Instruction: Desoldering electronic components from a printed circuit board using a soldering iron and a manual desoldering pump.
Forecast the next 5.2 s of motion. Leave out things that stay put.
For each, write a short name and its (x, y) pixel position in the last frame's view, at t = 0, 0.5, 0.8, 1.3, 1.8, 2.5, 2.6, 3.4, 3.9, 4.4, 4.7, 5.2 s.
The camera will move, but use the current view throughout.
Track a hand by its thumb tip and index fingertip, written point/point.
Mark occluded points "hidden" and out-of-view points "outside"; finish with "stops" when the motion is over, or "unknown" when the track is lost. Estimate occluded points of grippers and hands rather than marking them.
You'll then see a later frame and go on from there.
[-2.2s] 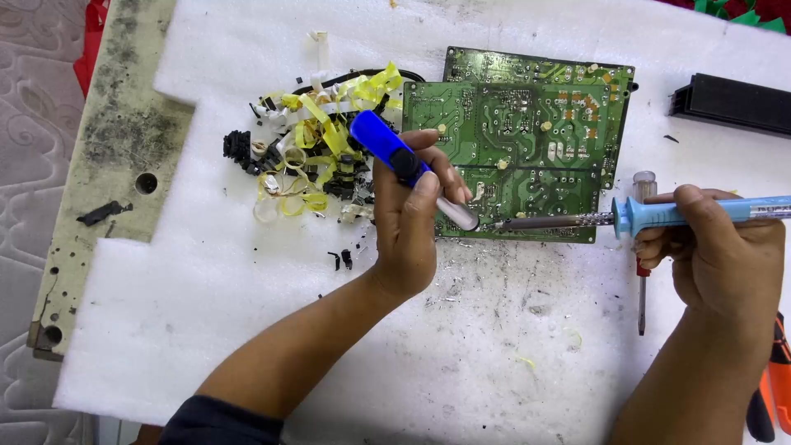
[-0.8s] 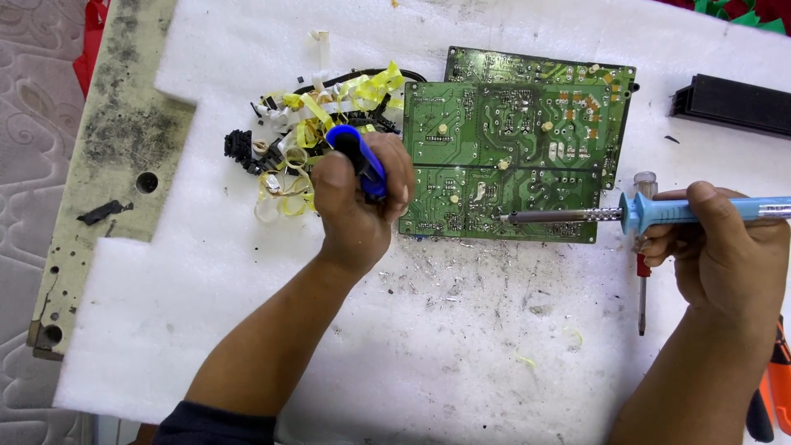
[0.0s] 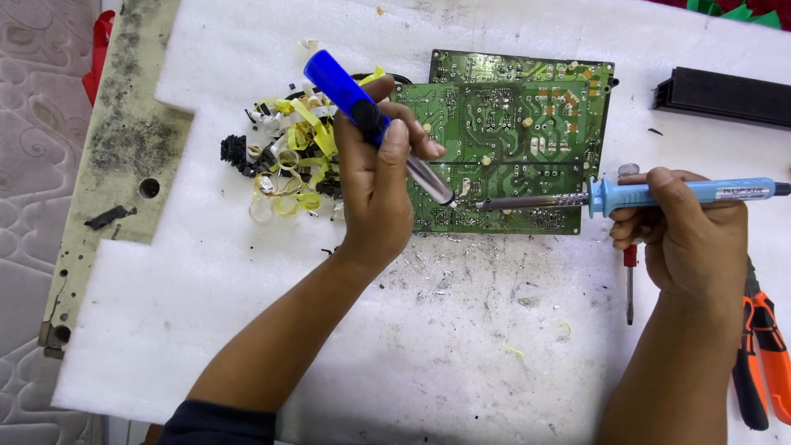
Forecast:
blue desoldering pump: (377, 127) (379, 141) (400, 146) (409, 148) (412, 147) (412, 151) (412, 151) (475, 207) (355, 151) (375, 144) (399, 149) (424, 165)
light blue soldering iron: (622, 197) (614, 198) (622, 200) (621, 204) (623, 220) (619, 230) (621, 228) (626, 209) (644, 202) (636, 201) (644, 206) (651, 206)
left hand: (397, 128)/(391, 89) (405, 141)/(378, 95) (431, 152)/(417, 120) (439, 154)/(418, 105) (442, 156)/(424, 107) (443, 158)/(427, 111) (443, 159)/(427, 112) (498, 218)/(497, 175) (314, 146)/(390, 178) (381, 139)/(397, 118) (418, 156)/(420, 122) (446, 177)/(443, 134)
right hand: (655, 170)/(632, 184) (644, 173)/(619, 185) (655, 174)/(631, 187) (649, 180)/(629, 188) (642, 209)/(631, 201) (637, 232)/(628, 211) (637, 229)/(628, 209) (651, 188)/(635, 201) (677, 173)/(651, 199) (665, 173)/(641, 197) (675, 174)/(650, 196) (683, 174)/(656, 196)

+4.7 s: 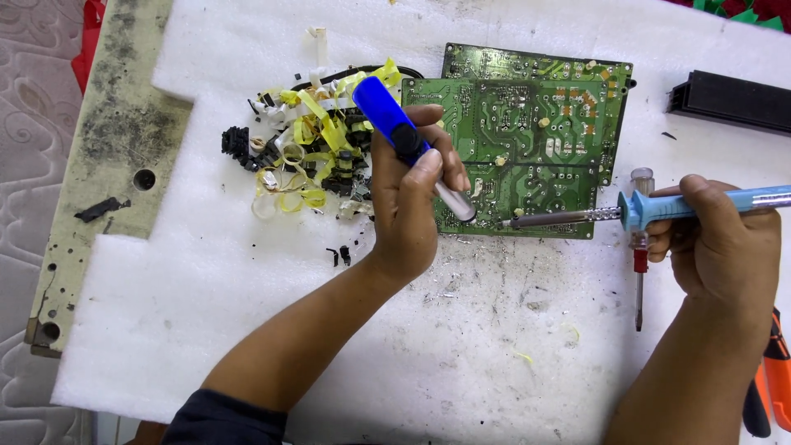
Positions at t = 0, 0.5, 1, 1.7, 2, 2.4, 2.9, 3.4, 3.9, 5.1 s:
blue desoldering pump: (414, 148) (440, 166) (440, 166) (433, 162) (433, 162) (434, 163) (440, 167) (448, 172) (453, 173) (467, 174)
light blue soldering iron: (655, 210) (662, 211) (661, 215) (662, 215) (660, 215) (660, 215) (661, 226) (660, 228) (659, 231) (661, 241)
left hand: (434, 156)/(437, 119) (463, 180)/(461, 134) (466, 179)/(463, 134) (460, 178)/(457, 130) (460, 177)/(458, 130) (461, 179)/(458, 132) (469, 184)/(466, 136) (477, 189)/(476, 143) (476, 187)/(478, 146) (495, 189)/(494, 141)
right hand: (689, 178)/(661, 200) (697, 179)/(667, 201) (686, 194)/(670, 202) (692, 196)/(670, 204) (692, 196)/(668, 202) (691, 196)/(668, 202) (685, 214)/(668, 210) (680, 222)/(664, 210) (679, 231)/(662, 216) (677, 248)/(661, 229)

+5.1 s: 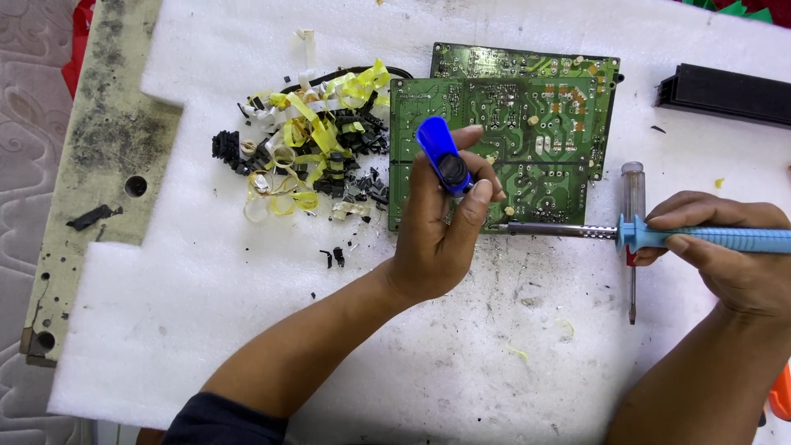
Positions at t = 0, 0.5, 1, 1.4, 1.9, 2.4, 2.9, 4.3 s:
blue desoldering pump: (454, 173) (439, 171) (442, 172) (440, 173) (438, 172) (441, 176) (451, 187) (393, 161)
light blue soldering iron: (650, 235) (651, 235) (649, 226) (647, 226) (648, 230) (649, 237) (649, 257) (691, 207)
left hand: (481, 187)/(479, 140) (470, 184)/(463, 133) (472, 185)/(465, 134) (471, 186)/(464, 135) (469, 184)/(462, 136) (472, 188)/(464, 138) (480, 201)/(475, 150) (370, 151)/(423, 193)
right hand: (666, 241)/(650, 223) (664, 239)/(648, 225) (666, 222)/(652, 210) (667, 228)/(650, 211) (666, 235)/(648, 220) (662, 248)/(647, 231) (660, 272)/(644, 252) (693, 229)/(693, 201)

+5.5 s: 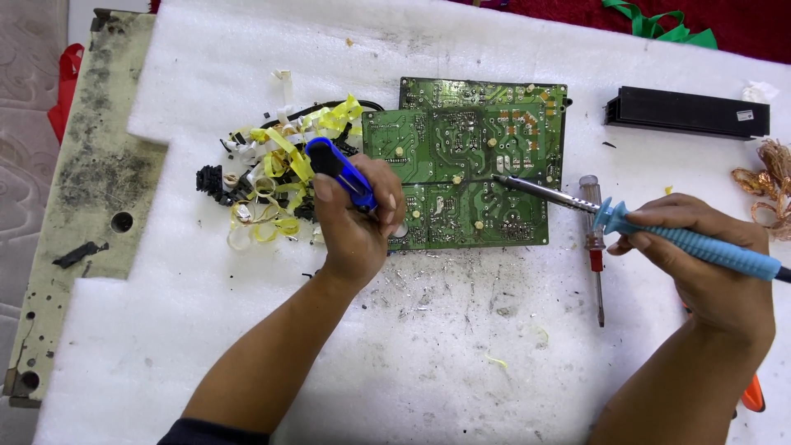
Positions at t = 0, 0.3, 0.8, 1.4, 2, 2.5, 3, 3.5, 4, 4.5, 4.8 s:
blue desoldering pump: (353, 185) (355, 187) (353, 187) (353, 186) (353, 184) (352, 184) (351, 185) (346, 182) (339, 154) (404, 79) (412, 80)
light blue soldering iron: (628, 222) (628, 222) (647, 214) (656, 185) (637, 189) (633, 191) (635, 193) (635, 181) (635, 183) (666, 139) (664, 126)
left hand: (328, 183)/(386, 209) (334, 186)/(387, 208) (329, 186)/(386, 208) (335, 186)/(387, 205) (334, 187)/(387, 206) (331, 186)/(385, 205) (331, 187)/(385, 207) (330, 187)/(382, 198) (361, 148)/(357, 127) (424, 71)/(410, 35) (433, 72)/(416, 42)
right hand: (628, 244)/(629, 216) (629, 246)/(629, 216) (657, 220)/(652, 201) (711, 158)/(667, 179) (665, 173)/(647, 181) (661, 175)/(642, 184) (660, 177)/(643, 185) (672, 155)/(641, 172) (645, 171)/(643, 174) (707, 115)/(669, 129) (679, 108)/(677, 116)

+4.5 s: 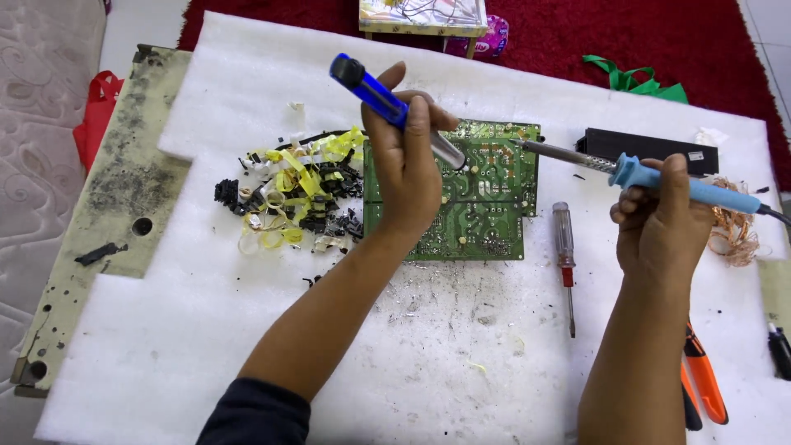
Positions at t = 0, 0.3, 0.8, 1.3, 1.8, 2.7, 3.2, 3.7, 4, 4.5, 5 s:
blue desoldering pump: (397, 112) (403, 113) (419, 105) (427, 113) (432, 116) (437, 118) stops
left hand: (416, 106)/(403, 71) (424, 106)/(409, 76) (439, 103)/(431, 70) (448, 114)/(439, 75) (454, 116)/(444, 78) (458, 120)/(450, 83) (461, 123)/(452, 85) (462, 122)/(453, 84) stops
right hand: (678, 156)/(645, 166) (653, 147)/(652, 154) (689, 146)/(658, 158) (661, 152)/(642, 166) (658, 154)/(645, 167) (646, 156)/(640, 169) (648, 162)/(651, 172) (665, 156)/(659, 173) (657, 155)/(648, 174) stops

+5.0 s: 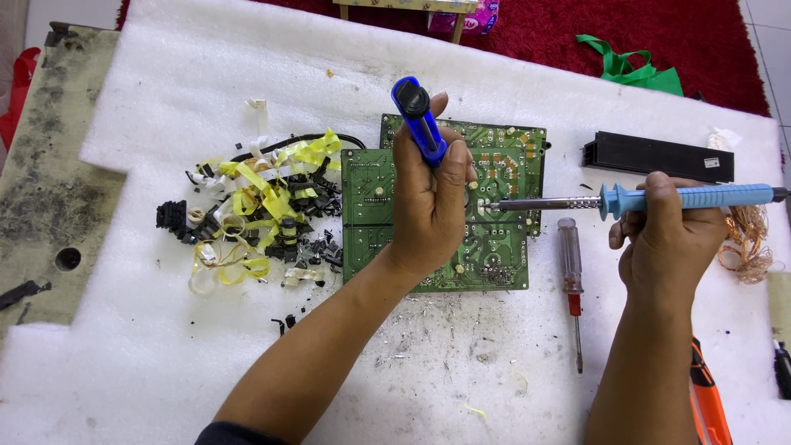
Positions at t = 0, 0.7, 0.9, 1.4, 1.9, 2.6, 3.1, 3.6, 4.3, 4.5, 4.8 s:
blue desoldering pump: (430, 145) (433, 145) (434, 145) (434, 145) (433, 146) (423, 142) (426, 147) (432, 149) (447, 156) (472, 168) (415, 135)
light blue soldering iron: (632, 200) (632, 203) (631, 202) (630, 200) (632, 207) (629, 199) (631, 205) (631, 205) (657, 203) (680, 204) (654, 205)
left hand: (457, 151)/(444, 104) (458, 151)/(447, 106) (460, 152)/(448, 107) (460, 151)/(448, 107) (459, 152)/(449, 108) (448, 144)/(436, 103) (454, 152)/(432, 107) (459, 154)/(439, 110) (474, 162)/(459, 116) (497, 180)/(489, 136) (424, 138)/(454, 129)
right hand: (657, 175)/(647, 192) (651, 176)/(655, 198) (652, 175)/(650, 197) (654, 171)/(650, 197) (656, 178)/(660, 205) (650, 172)/(650, 205) (654, 176)/(654, 202) (653, 176)/(655, 205) (690, 176)/(687, 209) (725, 182)/(721, 207) (689, 178)/(687, 208)

